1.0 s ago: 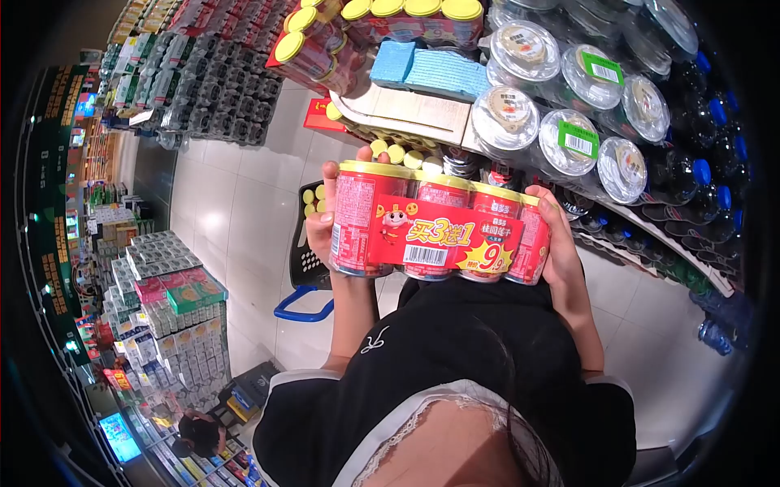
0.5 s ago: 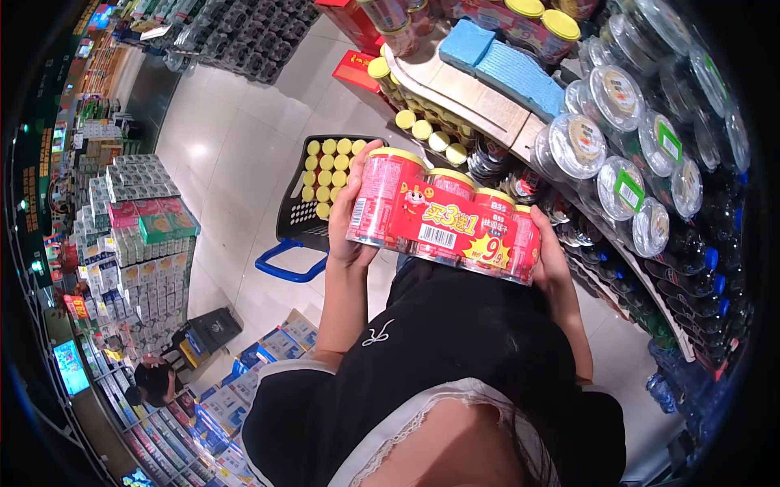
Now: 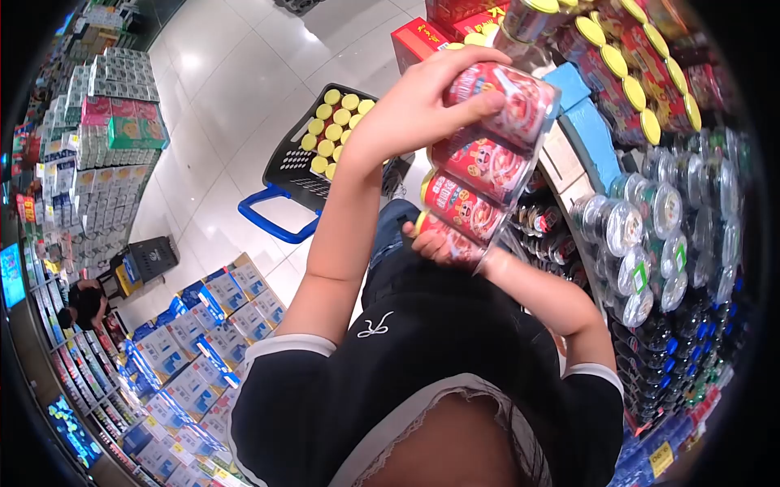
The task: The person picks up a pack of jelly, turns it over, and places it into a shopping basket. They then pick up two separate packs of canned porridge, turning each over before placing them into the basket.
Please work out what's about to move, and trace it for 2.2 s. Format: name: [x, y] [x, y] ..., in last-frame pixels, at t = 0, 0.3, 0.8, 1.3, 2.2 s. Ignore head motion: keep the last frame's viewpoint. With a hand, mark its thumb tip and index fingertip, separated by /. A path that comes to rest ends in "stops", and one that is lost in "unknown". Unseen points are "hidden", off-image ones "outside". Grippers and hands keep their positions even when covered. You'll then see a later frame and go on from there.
red four-can porridge pack with yellow lids: [480, 164] [471, 148] [485, 122] [504, 145] [510, 154]
left hand: [503, 106]/[503, 65] [507, 81]/[504, 45] [526, 18]/[545, 40] [551, 47]/[565, 67] [546, 52]/[563, 67]
right hand: [436, 205]/[410, 229] [412, 186]/[386, 196] [447, 151]/[429, 145] [465, 171]/[446, 168] [478, 183]/[460, 182]

